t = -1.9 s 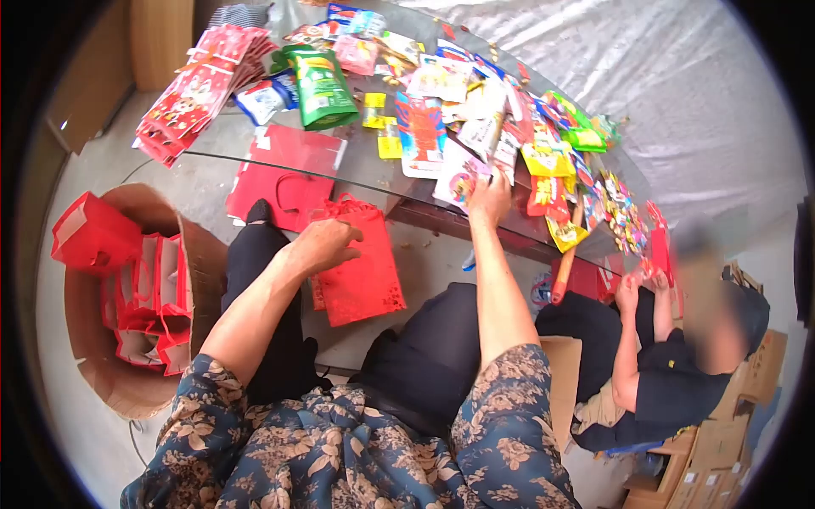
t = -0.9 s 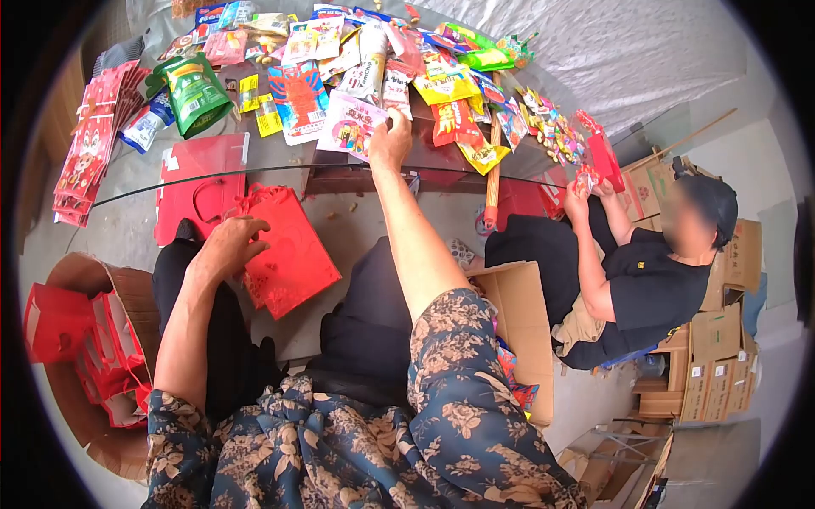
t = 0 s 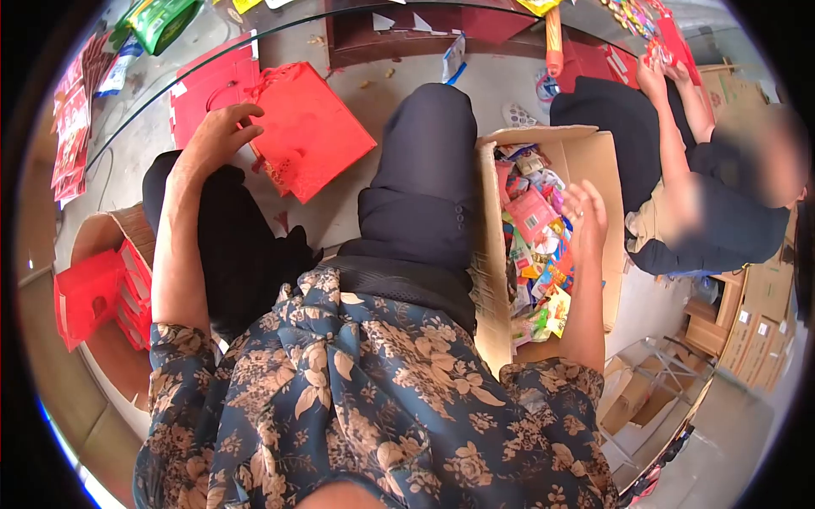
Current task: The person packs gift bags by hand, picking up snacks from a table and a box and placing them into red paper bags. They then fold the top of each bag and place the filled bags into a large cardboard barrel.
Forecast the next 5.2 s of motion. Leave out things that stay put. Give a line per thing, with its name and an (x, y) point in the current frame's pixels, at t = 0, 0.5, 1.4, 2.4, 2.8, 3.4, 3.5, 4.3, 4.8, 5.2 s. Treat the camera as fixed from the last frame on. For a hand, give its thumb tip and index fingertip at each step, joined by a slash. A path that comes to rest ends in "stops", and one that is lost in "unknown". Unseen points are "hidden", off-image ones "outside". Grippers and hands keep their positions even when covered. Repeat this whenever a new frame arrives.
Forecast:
black snack bag: hidden hidden hidden (520, 279) (559, 276) (572, 183) (551, 146) outside (181, 20) outside
bunch of red-blue and green snack packets: hidden hidden (514, 241) (539, 228) (586, 196) (601, 73) (586, 38) hidden outside outside
left hand: (258, 130)/(259, 113) (266, 137)/(267, 120) (262, 138)/(263, 121) (265, 136)/(266, 120) (260, 133)/(262, 115) (255, 135)/(255, 116) (254, 134)/(253, 116) (251, 124)/(248, 105) (227, 87)/(220, 63) (250, 103)/(248, 84)
right hand: (577, 193)/(576, 182) (505, 265)/(517, 244) (487, 259)/(498, 245) (529, 248)/(531, 250) (585, 221)/(585, 216) (595, 93)/(591, 76) (572, 45)/(567, 30) unknown

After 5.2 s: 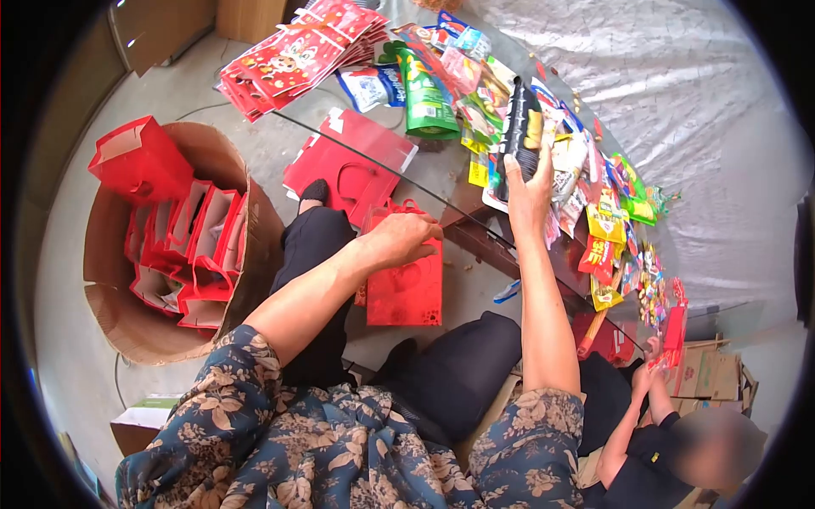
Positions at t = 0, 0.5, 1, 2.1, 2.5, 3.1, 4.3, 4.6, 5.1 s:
black snack bag: (520, 134) (513, 172) stops
bunch of red, blue and orange snack packets: hidden hidden (501, 485) (502, 469) (497, 474) (494, 463) (555, 469) (586, 433) (636, 295)
blue and white snack pouch: hidden hidden hidden hidden hidden (465, 473) (503, 475) (521, 451) (564, 347)
left hand: (430, 253)/(437, 237) (421, 256)/(429, 242) (410, 262)/(417, 250) (407, 272)/(413, 259) (406, 272)/(412, 259) (410, 276)/(414, 263) (409, 272)/(419, 260) stops
right hand: (506, 161)/(541, 143) (558, 322)/(573, 302) (502, 492)/(514, 497) (505, 480)/(511, 480) (484, 474)/(491, 477) (490, 468)/(489, 469) (547, 473)/(545, 470) (575, 436)/(577, 432) (623, 301)/(621, 293)

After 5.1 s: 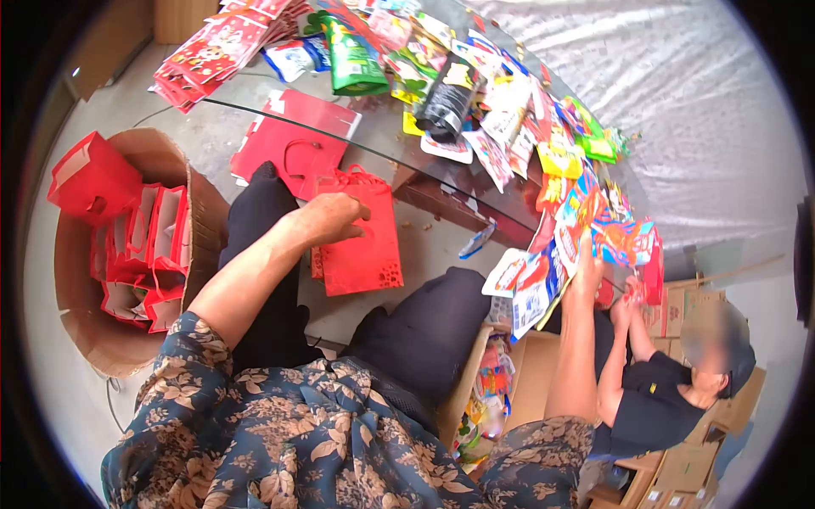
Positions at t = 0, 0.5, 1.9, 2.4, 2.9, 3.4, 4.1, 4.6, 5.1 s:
bunch of red, blue and orange snack packets: (601, 227) (488, 33) (445, 70) stops
blue and white snack pouch: (530, 288) (449, 98) (303, 67) (303, 80) stops
light green and cream snack packet: hidden hidden hidden hidden (479, 435) (471, 447) (472, 447) (521, 412) (527, 276)
left hand: (357, 234)/(364, 217) (360, 226)/(363, 209) (355, 95)/(341, 123) (343, 118)/(330, 132) (332, 137)/(320, 144) (340, 154)/(329, 158) (350, 174)/(340, 171) (343, 176)/(341, 171) (346, 189)/(345, 182)
right hand: (588, 232)/(584, 226) (488, 33)/(496, 42) (450, 187)/(460, 152) (480, 242)/(476, 231) (513, 357)/(515, 350) (440, 461)/(454, 440) (436, 451)/(442, 443) (532, 421)/(535, 413) (547, 291)/(547, 277)

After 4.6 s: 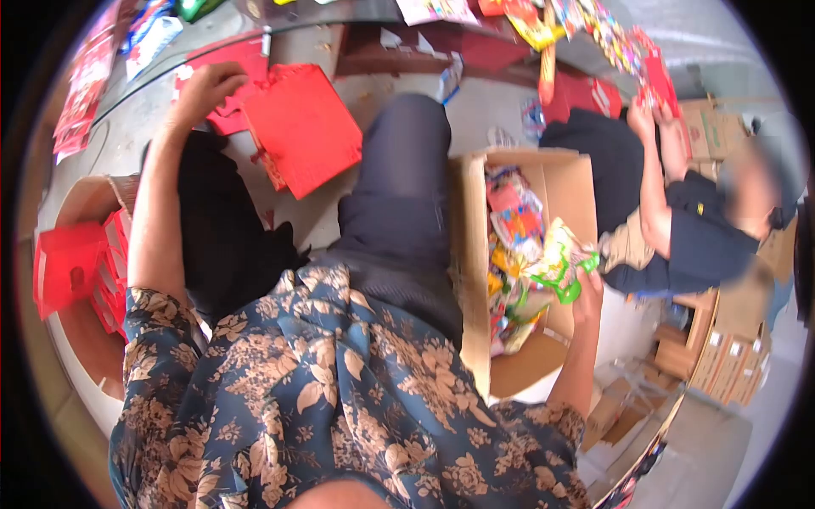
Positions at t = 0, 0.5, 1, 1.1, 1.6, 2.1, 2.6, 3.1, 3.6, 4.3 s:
light green and cream snack packet: (562, 261) (507, 88) outside stops
bunch of yellow and red-blue snack packets: (517, 219) (517, 219) (517, 219) (517, 219) (517, 219) (517, 219) (518, 228) (517, 226) (515, 269) (504, 254)
left hand: (244, 80)/(243, 78) (250, 89)/(249, 84) (251, 89)/(250, 84) (251, 88)/(250, 84) (252, 89)/(252, 84) (250, 94)/(248, 93) (253, 98)/(252, 97) stops
right hand: (577, 270)/(578, 259) (540, 100)/(536, 85) (472, 6)/(465, 2) (477, 4)/outside (556, 137)/(537, 134) (521, 269)/(518, 269) (521, 234)/(511, 237) (517, 233)/(515, 234) (515, 283)/(513, 287) (484, 267)/(489, 267)

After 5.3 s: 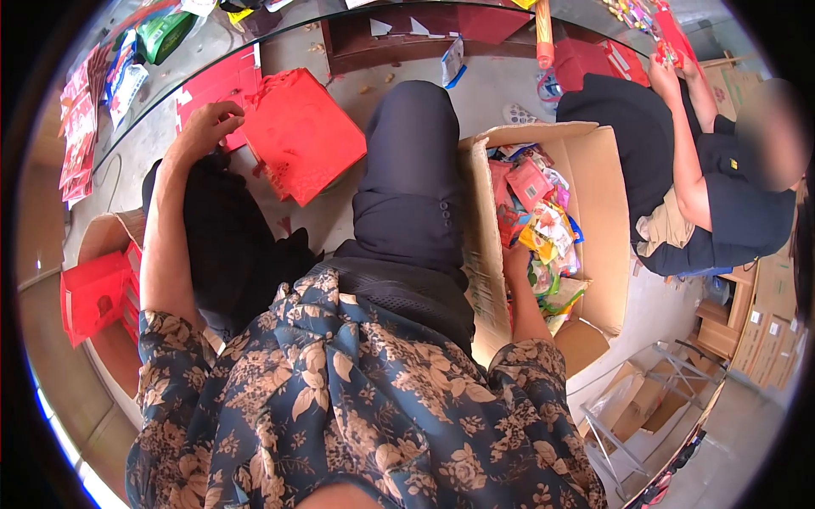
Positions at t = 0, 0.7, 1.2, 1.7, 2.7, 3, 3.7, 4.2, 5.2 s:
bunch of yellow and red-blue snack packets: (513, 229) (577, 194) (548, 59) hidden outside stops
right hand: (495, 239)/(506, 246) (592, 200)/(597, 190) (584, 69)/(585, 48) unknown

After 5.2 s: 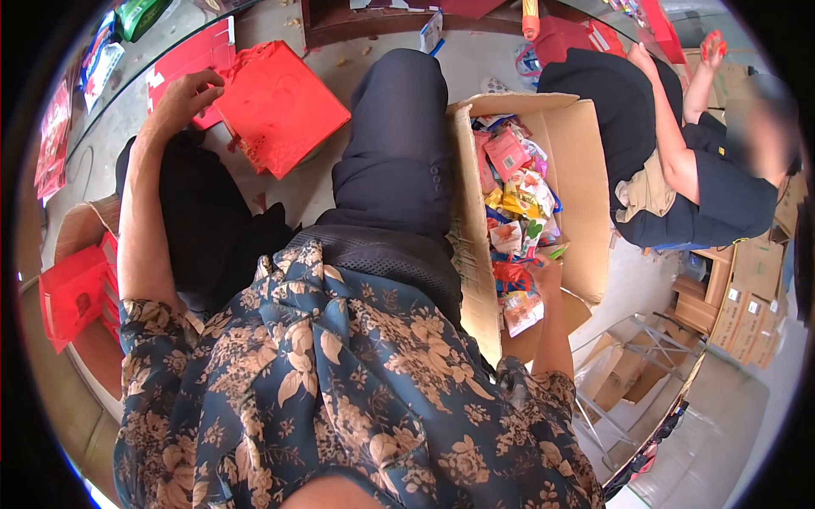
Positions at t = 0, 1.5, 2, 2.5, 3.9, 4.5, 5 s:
red, white and orange snack packets: (517, 293) outside hidden hidden hidden hidden hidden
small yellow and white snack packets: (525, 196) (525, 196) (525, 196) (525, 196) (524, 191) (524, 185) (532, 170)
right hand: (524, 263)/(527, 257) outside (549, 51)/(549, 40) (539, 240)/(539, 239) (538, 198)/(533, 197) (528, 201)/(526, 198) (547, 189)/(546, 192)

